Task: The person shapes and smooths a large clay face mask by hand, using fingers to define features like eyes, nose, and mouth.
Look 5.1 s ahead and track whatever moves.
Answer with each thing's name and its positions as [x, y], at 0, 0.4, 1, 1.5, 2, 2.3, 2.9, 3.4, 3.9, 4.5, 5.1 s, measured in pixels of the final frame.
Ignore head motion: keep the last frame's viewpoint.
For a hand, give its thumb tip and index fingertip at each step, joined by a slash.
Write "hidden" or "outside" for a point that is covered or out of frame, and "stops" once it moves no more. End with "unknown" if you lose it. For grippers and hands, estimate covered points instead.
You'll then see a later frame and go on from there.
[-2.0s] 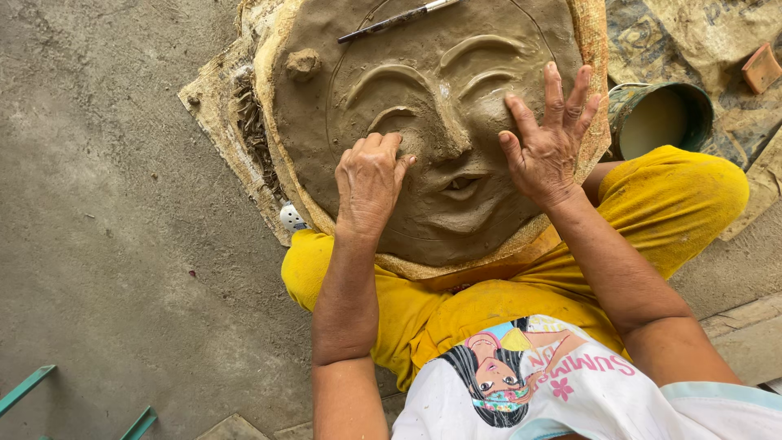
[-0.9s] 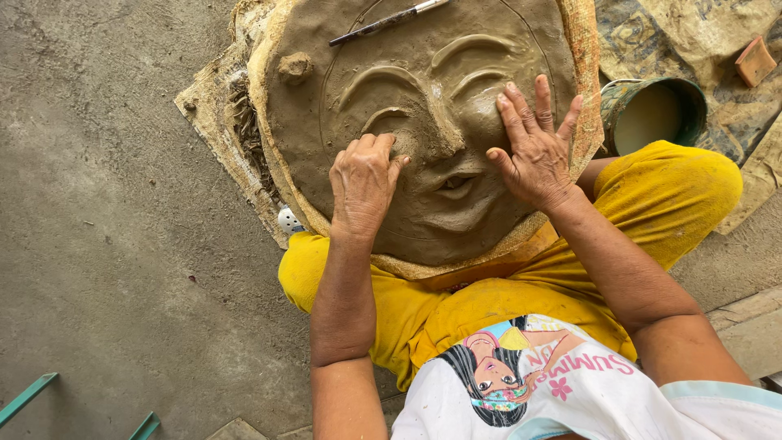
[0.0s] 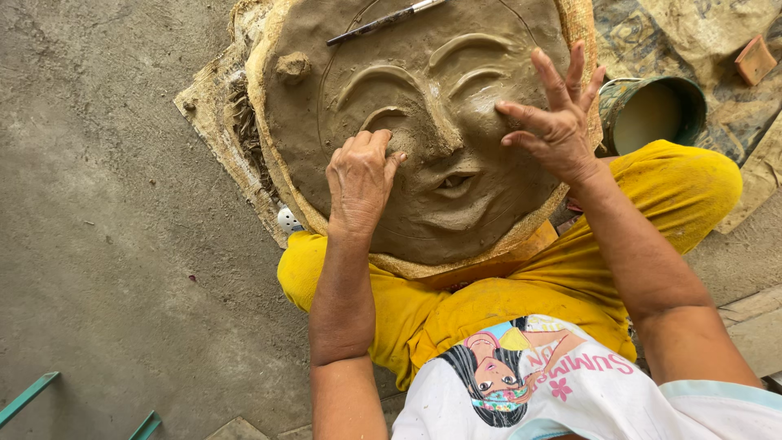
left hand: [403, 159]/[387, 138] [403, 157]/[386, 135] [403, 157]/[387, 132] [400, 160]/[384, 132] [399, 153]/[382, 124] [399, 152]/[383, 124] [398, 151]/[382, 119] [396, 148]/[379, 118] [388, 137]/[379, 109] [386, 125]/[378, 99] [373, 112]/[364, 88]
right hand: [497, 136]/[495, 106] [497, 141]/[494, 111] [484, 138]/[487, 116] [474, 106]/[485, 111] [469, 108]/[477, 109] [497, 122]/[460, 123] [488, 117]/[459, 122] [507, 149]/[467, 133] [663, 98]/[659, 94] [670, 116]/[671, 108] [491, 134]/[525, 72]

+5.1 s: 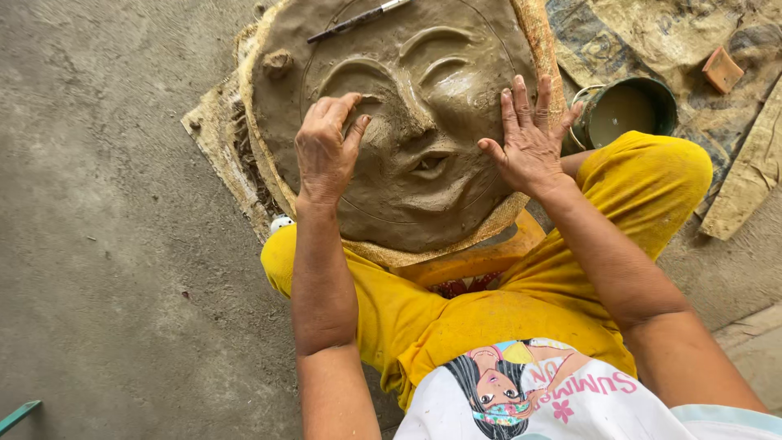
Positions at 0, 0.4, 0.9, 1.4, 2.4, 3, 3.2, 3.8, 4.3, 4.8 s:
left hand: [366, 120]/[358, 98] [378, 119]/[367, 95] [378, 122]/[369, 97] [381, 123]/[370, 98] [383, 123]/[372, 98] [381, 121]/[370, 96] [380, 123]/[368, 98] [370, 118]/[356, 94] stops
right hand: [475, 144]/[502, 94] [457, 147]/[484, 95] [482, 120]/[514, 71] [477, 128]/[496, 75] [471, 121]/[482, 72] [465, 102]/[485, 57] [450, 100]/[472, 62] [436, 114]/[450, 67] [442, 112]/[461, 78] [427, 126]/[441, 94]

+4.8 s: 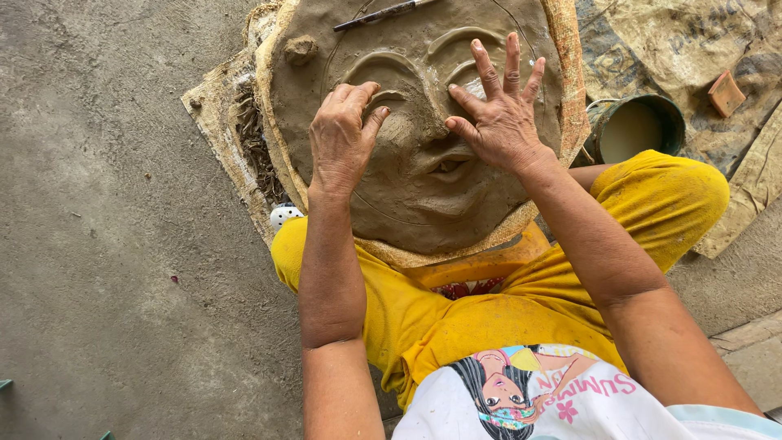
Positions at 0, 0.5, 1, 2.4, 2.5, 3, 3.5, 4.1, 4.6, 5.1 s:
right hand: [443, 124]/[457, 92] [463, 104]/[475, 67] [486, 133]/[499, 86] [486, 130]/[478, 101] [476, 141]/[469, 115] [469, 123]/[475, 105] [457, 129]/[467, 109] [453, 133]/[499, 62] [476, 140]/[485, 100] [487, 151]/[494, 92]

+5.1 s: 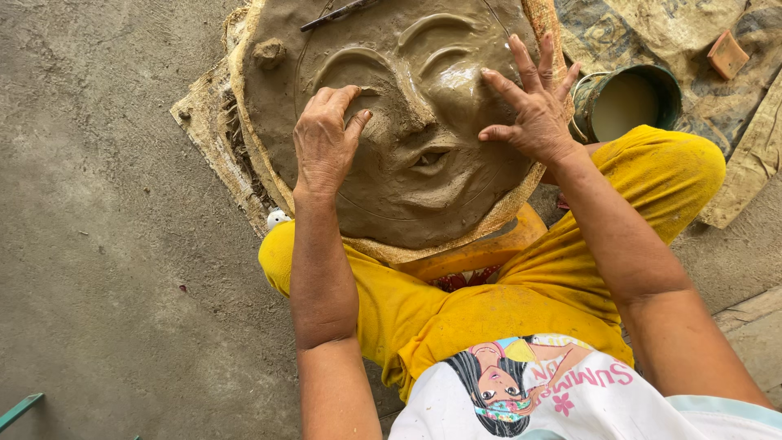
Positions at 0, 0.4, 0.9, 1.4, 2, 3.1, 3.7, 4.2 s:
right hand: [479, 135]/[483, 72] [486, 78]/outside [496, 132]/[540, 47] [495, 100]/[542, 0] [479, 75]/outside [471, 128]/[524, 31] [469, 118]/[522, 25] [458, 84]/outside

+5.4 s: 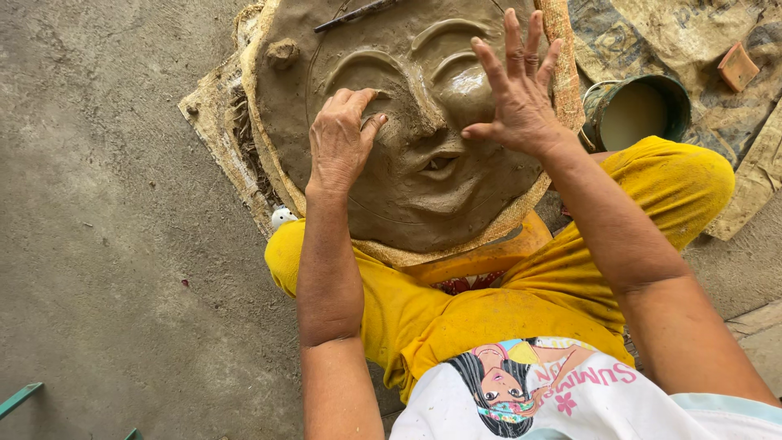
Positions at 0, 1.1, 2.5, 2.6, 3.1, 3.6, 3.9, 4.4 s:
large round clay face mask: [412, 98] [412, 98] [412, 98] [423, 67] [425, 86] [421, 82] [425, 78] [427, 75]
left hand: [384, 120]/[372, 91] [378, 116]/[367, 88] [308, 156]/[266, 126] [304, 158]/[267, 128] [300, 148]/[260, 115] [290, 144]/[250, 127] [282, 140]/[239, 118] [279, 140]/[239, 122]
right hand: [466, 145]/[478, 43] [501, 113]/[497, 91] [486, 171]/[490, 114] [490, 150]/[497, 94] [487, 142]/[495, 87] [475, 95]/[484, 51] [497, 113]/[509, 79] [501, 120]/[508, 92]

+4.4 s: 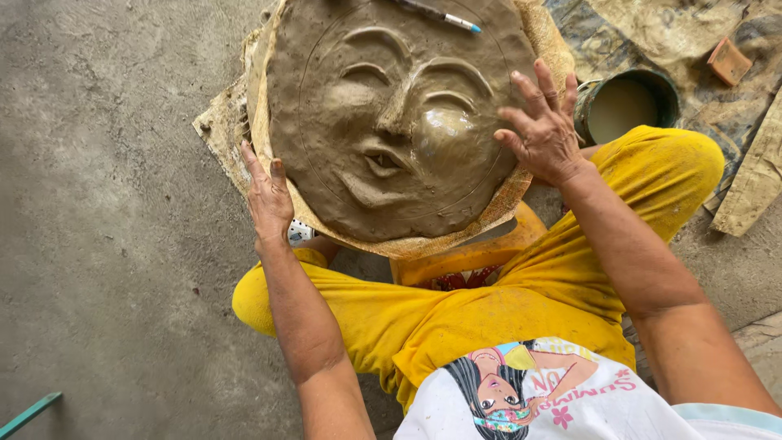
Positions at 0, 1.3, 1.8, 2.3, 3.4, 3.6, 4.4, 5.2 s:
large round clay face mask: [406, 95] [394, 116] [405, 114] [391, 123] [431, 94] [417, 86] [398, 81] [416, 91]
left hand: [277, 161]/[241, 145] [262, 173]/[229, 159] [290, 170]/[248, 145] [265, 179]/[227, 164] [330, 203]/[283, 182] [312, 185]/[262, 166] [285, 166]/[249, 157] [272, 175]/[298, 167]
right hand: [494, 134]/[501, 107] [444, 247]/[448, 188] [436, 199]/[443, 142] [595, 85]/[601, 76] [700, 87]/[704, 82] unknown

